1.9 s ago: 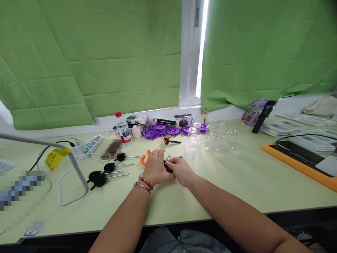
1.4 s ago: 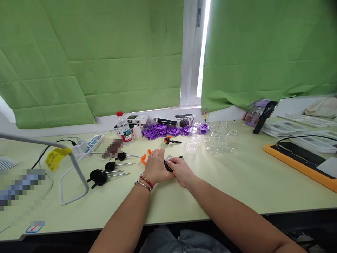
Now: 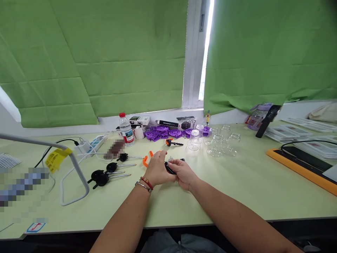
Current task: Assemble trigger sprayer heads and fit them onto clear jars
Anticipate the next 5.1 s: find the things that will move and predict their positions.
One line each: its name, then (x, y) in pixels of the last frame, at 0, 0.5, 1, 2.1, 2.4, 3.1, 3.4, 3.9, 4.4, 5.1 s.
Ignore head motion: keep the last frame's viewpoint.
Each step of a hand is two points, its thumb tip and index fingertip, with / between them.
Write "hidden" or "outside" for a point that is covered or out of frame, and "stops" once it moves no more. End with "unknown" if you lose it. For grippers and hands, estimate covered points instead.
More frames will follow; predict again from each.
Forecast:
black and orange sprayer head: (169, 168) (169, 167) (169, 168) (169, 168) (168, 168) (166, 165) (163, 151) (165, 146) stops
left hand: (175, 175)/(169, 155) (175, 175)/(169, 155) (176, 176)/(170, 156) (176, 176)/(169, 156) (175, 177)/(169, 155) (175, 174)/(167, 147) (169, 163)/(157, 141) (154, 152)/(146, 144) unknown
right hand: (168, 162)/(171, 163) (168, 161)/(171, 162) (169, 165)/(171, 162) (169, 164)/(171, 166) (167, 166)/(170, 166) (167, 164)/(167, 167) (170, 158)/(168, 161) (172, 148)/(170, 146) (171, 149)/(173, 147) (176, 150)/(175, 151)

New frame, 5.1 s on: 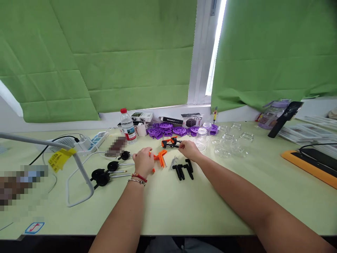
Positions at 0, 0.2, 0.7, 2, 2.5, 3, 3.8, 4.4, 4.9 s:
black sprayer body with metal tube: (125, 155) (125, 155) (120, 159) (152, 146) (158, 149) (163, 154) (165, 160) (155, 153) (152, 151)
orange trigger lever: (163, 155) (163, 155) (163, 154) (181, 144) (184, 140) (175, 152) (173, 158) (159, 147) (157, 146)
small metal pin: (171, 164) (171, 164) (171, 164) (171, 164) (171, 164) (171, 164) (171, 164) (171, 164) (176, 153)
left hand: (152, 153)/(154, 151) (140, 152)/(141, 150) (129, 155)/(129, 153) (156, 147)/(152, 143) (163, 151)/(159, 146) (171, 156)/(164, 145) (164, 151)/(171, 152) (152, 146)/(155, 144) (149, 145)/(153, 143)
right hand: (181, 150)/(180, 150) (175, 155)/(175, 158) (165, 162)/(165, 163) (183, 152)/(185, 153) (185, 151)/(187, 151) (179, 156)/(179, 159) (176, 159)/(177, 160) (167, 166)/(167, 166) (168, 163)/(168, 162)

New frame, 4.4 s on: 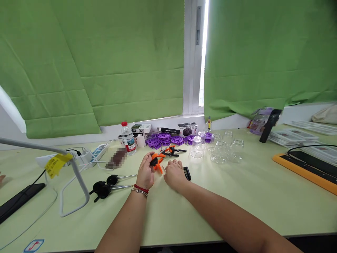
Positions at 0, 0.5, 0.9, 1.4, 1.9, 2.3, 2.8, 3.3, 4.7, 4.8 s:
black sprayer body with metal tube: (154, 162) (152, 160) (155, 161) (166, 163) (169, 167) (171, 171) (165, 165) (160, 165) (158, 161) (158, 160)
orange trigger lever: (157, 156) (155, 155) (158, 156) (169, 160) (169, 163) (170, 165) (170, 160) (162, 158) (161, 154) (160, 154)
black sprayer handle: (187, 172) (187, 172) (187, 172) (187, 172) (187, 172) (187, 172) (187, 172) (187, 172) (169, 169) (169, 169)
small metal pin: (164, 169) (170, 160) (174, 153) (175, 157) (171, 162) (170, 163) hidden hidden hidden hidden
left hand: (151, 155)/(153, 153) (148, 154)/(152, 152) (153, 155)/(155, 153) (163, 159)/(169, 156) unknown
right hand: (166, 175)/(166, 174) (167, 172)/(166, 171) (177, 160)/(178, 162) (177, 160)/(176, 159) (175, 164)/(166, 163) (173, 163)/(166, 164) (182, 156)/(173, 151) (188, 164)/(188, 163) (172, 172)/(174, 173) (171, 172)/(173, 173)

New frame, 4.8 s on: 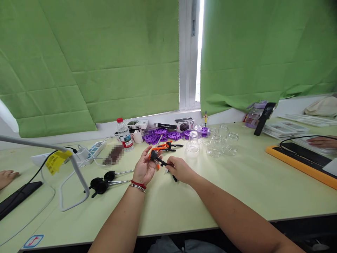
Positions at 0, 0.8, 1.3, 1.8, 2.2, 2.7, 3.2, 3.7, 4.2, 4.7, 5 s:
black sprayer body with metal tube: (154, 155) (153, 153) (152, 155) (154, 158) (154, 160) (155, 160) (155, 162) (155, 163) (156, 161) (157, 161) (159, 159)
orange trigger lever: (156, 149) (152, 150) (151, 151) (157, 154) (158, 166) stops
left hand: (151, 155)/(151, 147) (158, 155)/(156, 146) (157, 155)/(154, 150) (161, 158)/(160, 153) (161, 159)/(161, 157) (161, 158)/(161, 158) (161, 160)/(161, 162) (160, 160)/(162, 163) (160, 158)/(161, 161) (161, 157)/(162, 162) (163, 165)/(162, 150)
right hand: (167, 166)/(169, 168) (165, 162)/(164, 162) (164, 163)/(164, 164) (166, 161)/(167, 166) (166, 163)/(170, 168) stops

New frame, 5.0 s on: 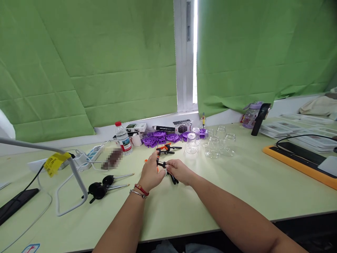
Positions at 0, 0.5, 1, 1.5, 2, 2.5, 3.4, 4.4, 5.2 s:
black sprayer body with metal tube: (157, 162) (156, 161) (160, 161) (162, 163) (162, 174) (163, 175) (162, 172) (158, 171) (159, 172)
black sprayer handle: (164, 164) (164, 164) (167, 165) (167, 167) (167, 182) (167, 184) (169, 183) (164, 178) (164, 180)
left hand: (162, 168)/(160, 153) (163, 166)/(160, 156) (173, 174)/(161, 152) (175, 177)/(164, 155) (172, 185)/(163, 161) (170, 185)/(163, 161) (176, 188)/(165, 160) (171, 183)/(161, 161) (173, 186)/(163, 166)
right hand: (165, 166)/(169, 171) (165, 167)/(168, 170) (165, 166)/(168, 170) (163, 169)/(171, 172) (159, 177)/(167, 179) (159, 181)/(164, 181) (160, 177)/(164, 181) (173, 165)/(171, 164) (172, 165)/(172, 165)

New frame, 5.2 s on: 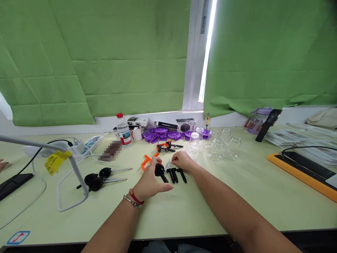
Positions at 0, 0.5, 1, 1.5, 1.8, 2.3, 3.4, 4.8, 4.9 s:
black sprayer body with metal tube: (159, 170) (160, 170) (158, 171) (159, 172) (160, 173) (160, 175) (161, 175) stops
small metal pin: (169, 164) (170, 164) (164, 171) (164, 172) hidden hidden (167, 176) stops
left hand: (173, 186)/(163, 164) (172, 186)/(163, 164) (170, 185)/(163, 165) (171, 188)/(164, 167) (171, 189)/(164, 168) (171, 191)/(166, 169) (171, 192)/(166, 171) stops
right hand: (172, 163)/(171, 163) (172, 162)/(172, 164) (167, 167)/(167, 169) (167, 174)/(167, 176) (170, 176)/(166, 177) (170, 177)/(164, 179) (167, 179)/(169, 181) (166, 182)/(169, 182) (166, 182)/(169, 182)

